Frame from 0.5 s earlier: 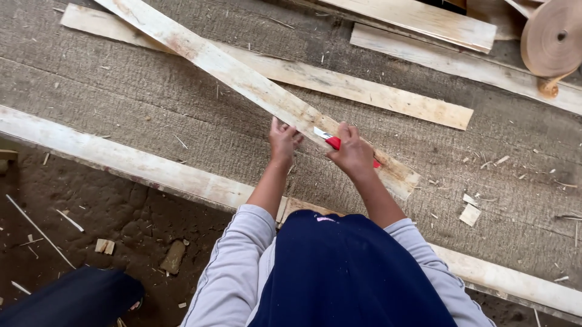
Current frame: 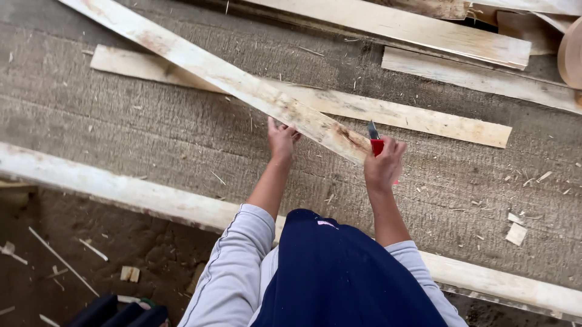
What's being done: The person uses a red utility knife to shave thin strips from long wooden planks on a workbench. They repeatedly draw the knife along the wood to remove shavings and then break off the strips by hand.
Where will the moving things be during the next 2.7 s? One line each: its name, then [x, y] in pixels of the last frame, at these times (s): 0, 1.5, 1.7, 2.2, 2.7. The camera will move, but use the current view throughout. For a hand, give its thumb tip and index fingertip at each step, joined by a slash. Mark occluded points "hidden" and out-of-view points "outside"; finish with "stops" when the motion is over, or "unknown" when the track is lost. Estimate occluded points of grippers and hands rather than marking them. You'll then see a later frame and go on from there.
long pale wood strip with brown stains: [207, 65] [190, 5] [192, 2] stops
red utility knife: [378, 148] [367, 80] [361, 74] [353, 69] [353, 65]
left hand: [293, 126]/[269, 118] [277, 57]/[259, 49] [274, 50]/[255, 44] [271, 41]/[251, 36] [270, 43]/[252, 37]
right hand: [373, 147]/[382, 140] [362, 71]/[371, 67] [356, 66]/[365, 63] [350, 58]/[358, 55] [348, 55]/[358, 52]

